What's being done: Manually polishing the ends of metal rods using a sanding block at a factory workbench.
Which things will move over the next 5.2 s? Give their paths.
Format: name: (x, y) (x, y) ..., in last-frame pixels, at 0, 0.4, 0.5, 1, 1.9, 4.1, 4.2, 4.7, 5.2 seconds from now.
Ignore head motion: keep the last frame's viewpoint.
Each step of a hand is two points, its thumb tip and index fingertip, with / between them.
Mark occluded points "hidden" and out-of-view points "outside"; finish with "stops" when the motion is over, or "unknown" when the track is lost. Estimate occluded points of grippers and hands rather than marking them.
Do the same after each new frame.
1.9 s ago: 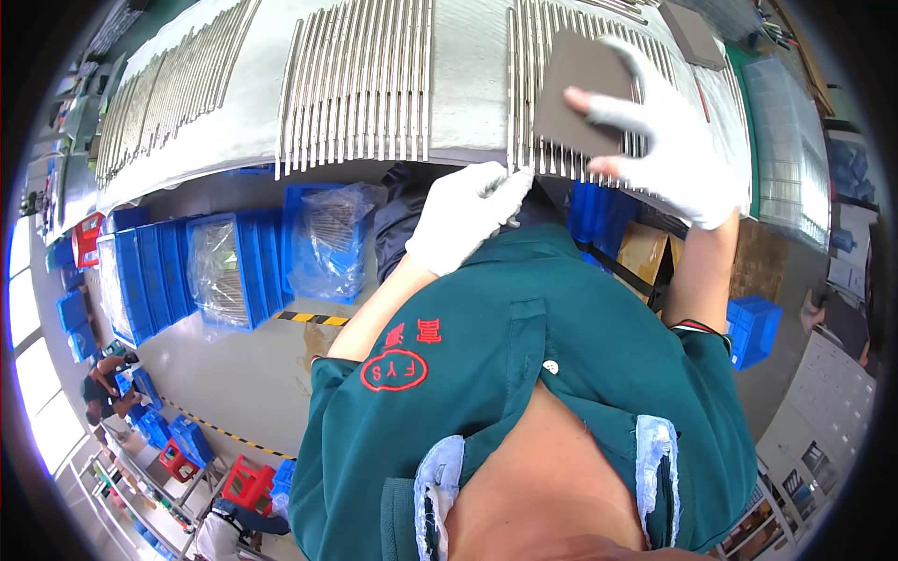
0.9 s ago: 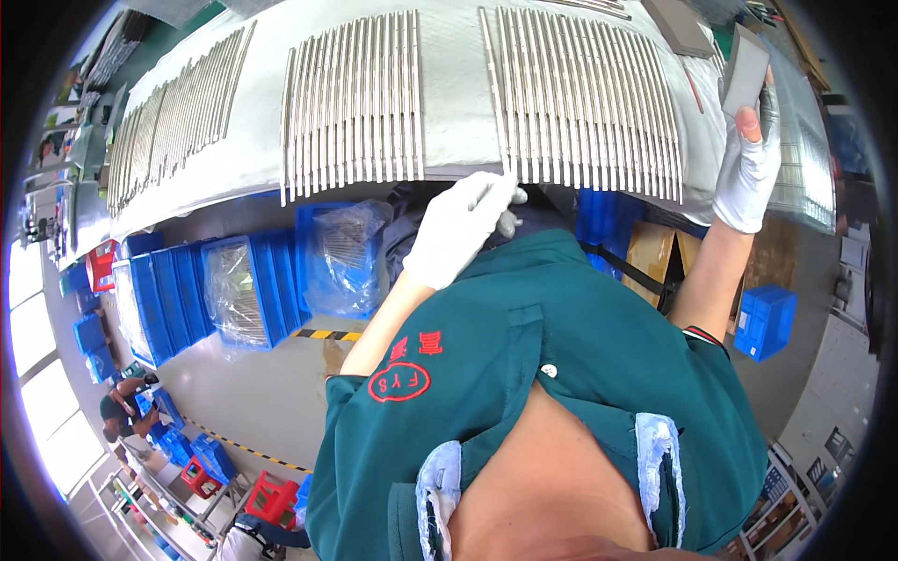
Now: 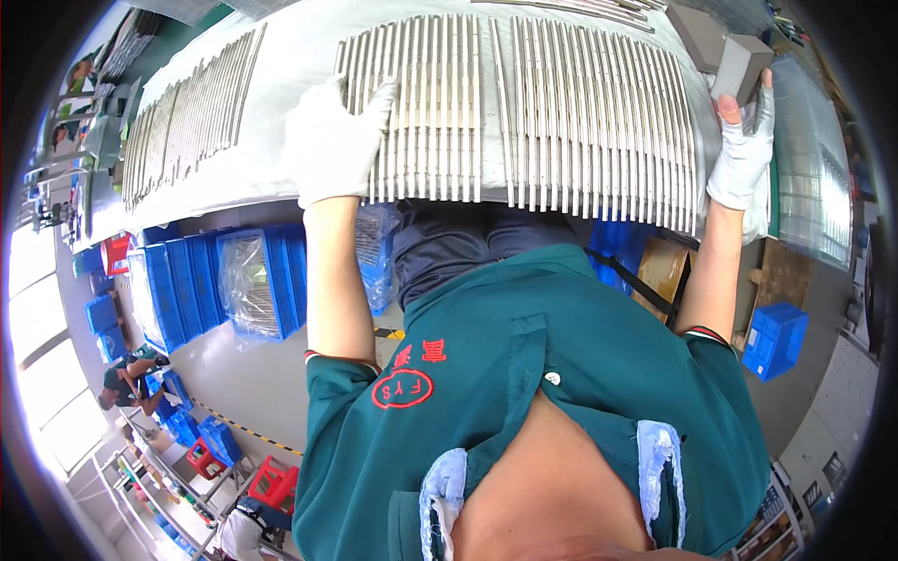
grey-brown sanding block: (741, 70) (737, 68) (740, 70) (736, 67) (747, 49) (742, 46) (744, 49) (741, 47) (746, 52)
smaller batch of steel rods: (407, 108) (425, 108) (420, 106) (416, 111) (417, 115) (402, 117) (410, 113) (341, 108) (326, 103)
larger batch of steel rods: (606, 121) (606, 121) (606, 121) (606, 121) (606, 121) (566, 122) (571, 120) (565, 122) (600, 121)
left hand: (395, 88)/(337, 82) (396, 91)/(352, 83) (350, 92)/(334, 87) (383, 158)/(352, 104) (447, 214)/(371, 116) (468, 53)/outside (481, 55)/outside (529, 64)/(523, 1) (516, 51)/outside
right hand: (716, 90)/(755, 73) (712, 88)/(754, 71) (716, 88)/(759, 71) (716, 88)/(756, 73) (725, 65)/(768, 58) (727, 63)/(764, 57) (726, 63)/(765, 56) (718, 63)/(765, 58) (724, 70)/(767, 63)

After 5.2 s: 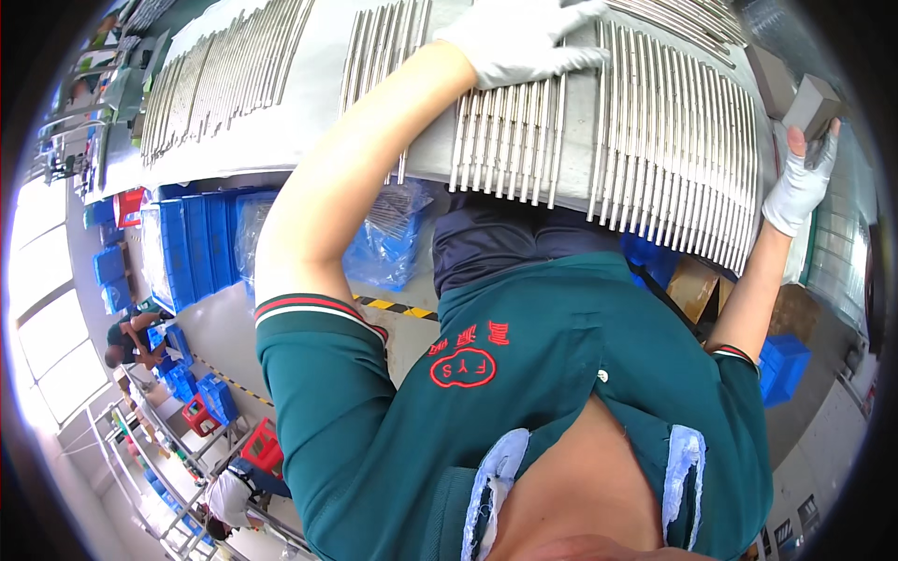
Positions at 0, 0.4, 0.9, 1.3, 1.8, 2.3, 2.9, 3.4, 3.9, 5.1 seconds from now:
grey-brown sanding block: (811, 108) (807, 102) (818, 113) (814, 117) (820, 118) (827, 129) (832, 165) (830, 172) (826, 160) (839, 150)
smaller batch of steel rods: (390, 70) (390, 70) (436, 89) (429, 73) stops
larger batch of steel rods: (675, 143) (675, 143) (675, 143) (669, 149) (710, 163) (687, 164) (697, 169) (667, 157) (683, 165) (641, 135)
left hand: (604, 56)/outside (630, 66)/(623, 6) (589, 42)/outside (727, 133)/(742, 79) (665, 103)/(673, 43) (719, 132)/(727, 75) (763, 201)/(782, 167) (704, 177)/(729, 142) (744, 200)/(758, 162) (666, 238)/(691, 150)
right hand: (789, 120)/(826, 121) (787, 116)/(823, 116) (790, 123)/(833, 130) (790, 129)/(834, 132) (799, 134)/(836, 140) (811, 138)/(843, 146) unknown

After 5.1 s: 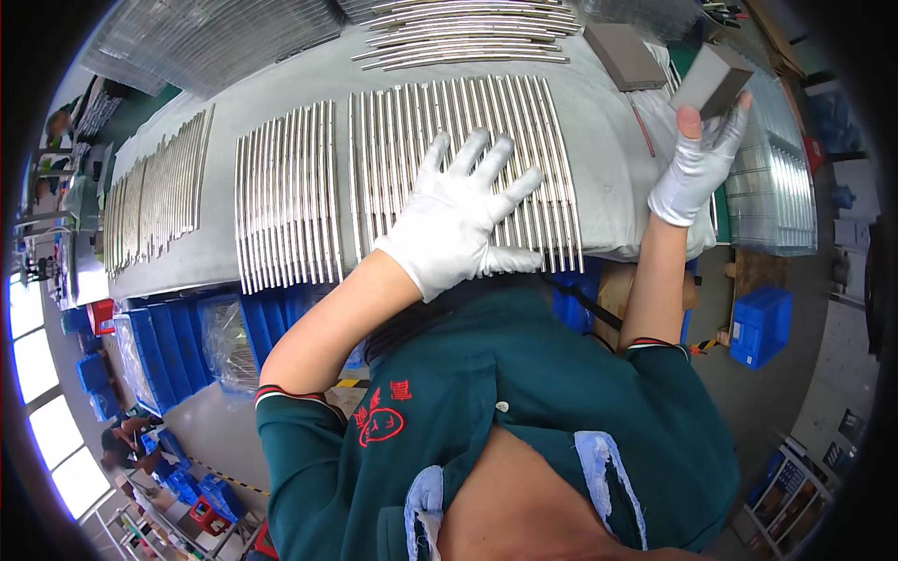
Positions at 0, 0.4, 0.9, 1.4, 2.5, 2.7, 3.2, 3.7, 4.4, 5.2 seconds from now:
grey-brown sanding block: (710, 81) (724, 96) (721, 93) (709, 79) (683, 66) (681, 66) (678, 67) (669, 62) (671, 64) (661, 63)
smaller batch of steel rods: (286, 195) (286, 195) (286, 195) (286, 195) (285, 205) (291, 202) (310, 195) (318, 194) (313, 193) (317, 188)
larger batch of steel rods: (484, 175) (525, 177) (529, 173) (534, 168) (500, 166) stops
left hand: (537, 263)/(540, 168) (587, 279)/(603, 191) unknown
right hand: (676, 102)/(738, 89) (704, 122)/(756, 106) (698, 118)/(752, 102) (683, 103)/(739, 91) (663, 89)/(718, 75) (655, 87)/(714, 72) (646, 91)/(708, 69) (642, 88)/(700, 64) stops

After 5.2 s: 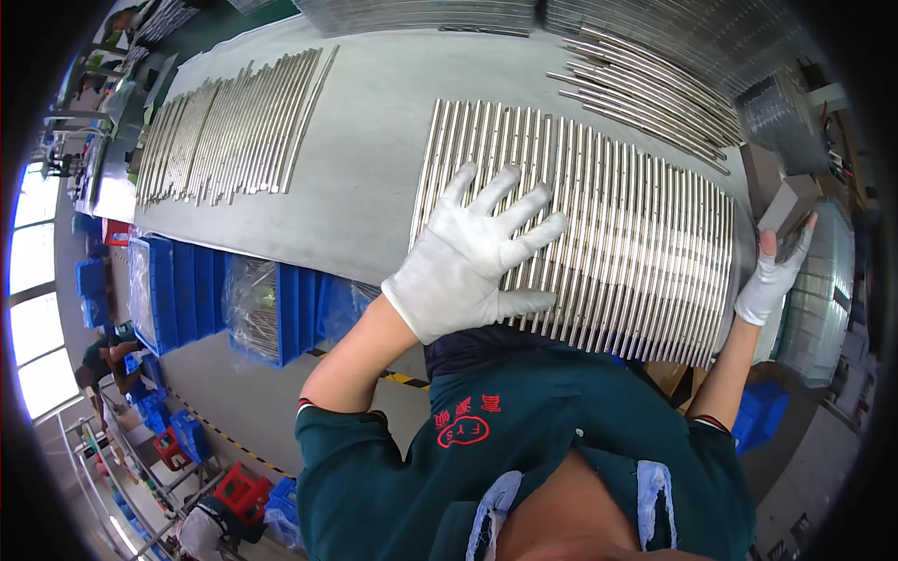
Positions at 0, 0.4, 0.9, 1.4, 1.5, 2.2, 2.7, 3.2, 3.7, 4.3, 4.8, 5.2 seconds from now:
grey-brown sanding block: (789, 206) (790, 208) (789, 207) (788, 206) (788, 206) (717, 220) (668, 247) (644, 222) (672, 237) (630, 219) (598, 210) (615, 213)
steel rod: hidden hidden hidden (511, 213) (506, 213) (546, 291) (554, 282) (568, 287) (571, 287) (572, 279) (563, 291) (566, 285)
smaller batch of steel rods: (484, 208) (444, 200) (434, 203) stops
left hand: (542, 297)/(565, 219) (485, 275)/(476, 191) (595, 361)/(610, 252) (534, 330)/(510, 279) (534, 336)/(514, 319) (529, 338)/(544, 349) (527, 311)/(546, 347) (540, 320)/(570, 336) (539, 317)/(571, 337) stops
right hand: (769, 225)/(809, 214) (765, 226)/(811, 215) (764, 226)/(812, 215) (763, 226)/(810, 213) (762, 225)/(810, 212) (704, 271)/(747, 192) (656, 300)/(677, 222) (644, 276)/(618, 230) (667, 288)/(651, 247) (627, 278)/(611, 232) (611, 279)/(588, 233) (618, 275)/(602, 227)

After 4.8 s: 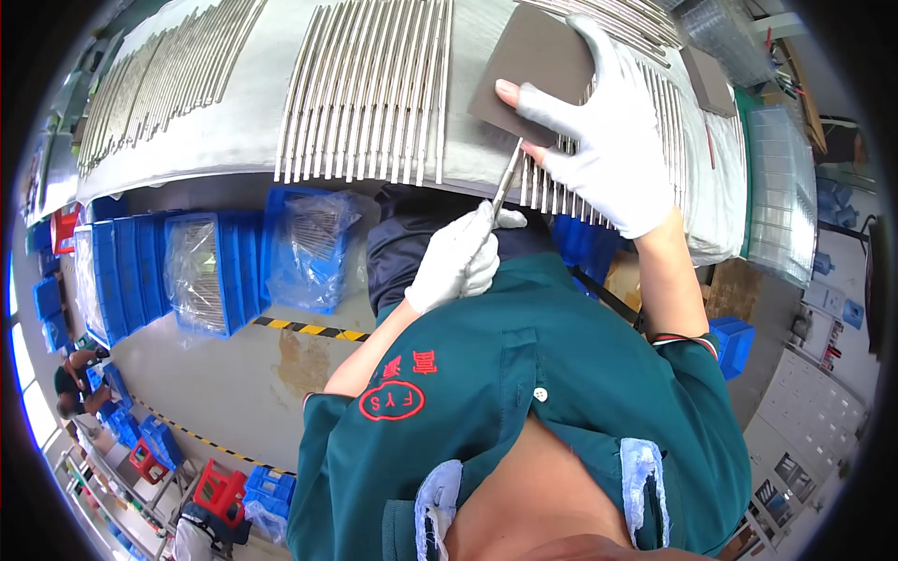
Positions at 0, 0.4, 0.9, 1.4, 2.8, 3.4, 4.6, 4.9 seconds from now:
grey-brown sanding block: (532, 74) (550, 77) (621, 118) (583, 97) (558, 84) (607, 110) (585, 98) (614, 126)
left hand: (482, 206)/(518, 225) (479, 204)/(517, 228) (470, 207)/(513, 228) (473, 208)/(514, 232) (465, 206)/(508, 208) (470, 206)/(509, 207) (485, 213)/(493, 203) (484, 216)/(494, 207)
right hand: (557, 150)/(523, 90) (563, 146)/(537, 84) (614, 178)/(613, 113) (582, 159)/(555, 98) (567, 149)/(534, 89) (599, 176)/(588, 113) (590, 165)/(572, 105) (607, 186)/(597, 129)

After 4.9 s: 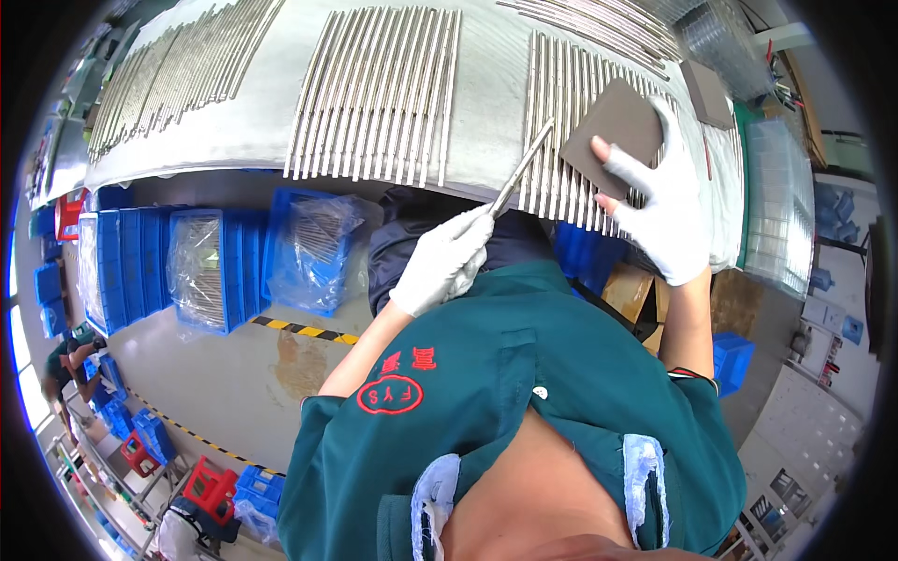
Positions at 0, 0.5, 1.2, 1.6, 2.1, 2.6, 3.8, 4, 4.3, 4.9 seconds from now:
grey-brown sanding block: (613, 137) (593, 125) (586, 124) (565, 102) (637, 152) (585, 135) (684, 125) (735, 99) (740, 102) (760, 128)
steel rod: (511, 184) (507, 187) (507, 188) (503, 195) (505, 190) (495, 196) (495, 188) (481, 151) (470, 98) (502, 121)
left hand: (486, 221)/(496, 214) (482, 217)/(494, 255) (484, 220)/(498, 247) (486, 226)/(495, 221) (485, 228)/(484, 218) (477, 228)/(477, 213) (474, 227)/(477, 215) (459, 208)/(472, 203) (469, 127)/(452, 109) (474, 107)/(462, 81)
right hand: (605, 196)/(596, 139) (589, 185)/(578, 126) (589, 183)/(571, 125) (569, 170)/(547, 111) (625, 213)/(624, 150) (581, 184)/(564, 137) (642, 183)/(678, 119) (707, 123)/(756, 97) (702, 110)/(766, 103) (724, 134)/(776, 136)

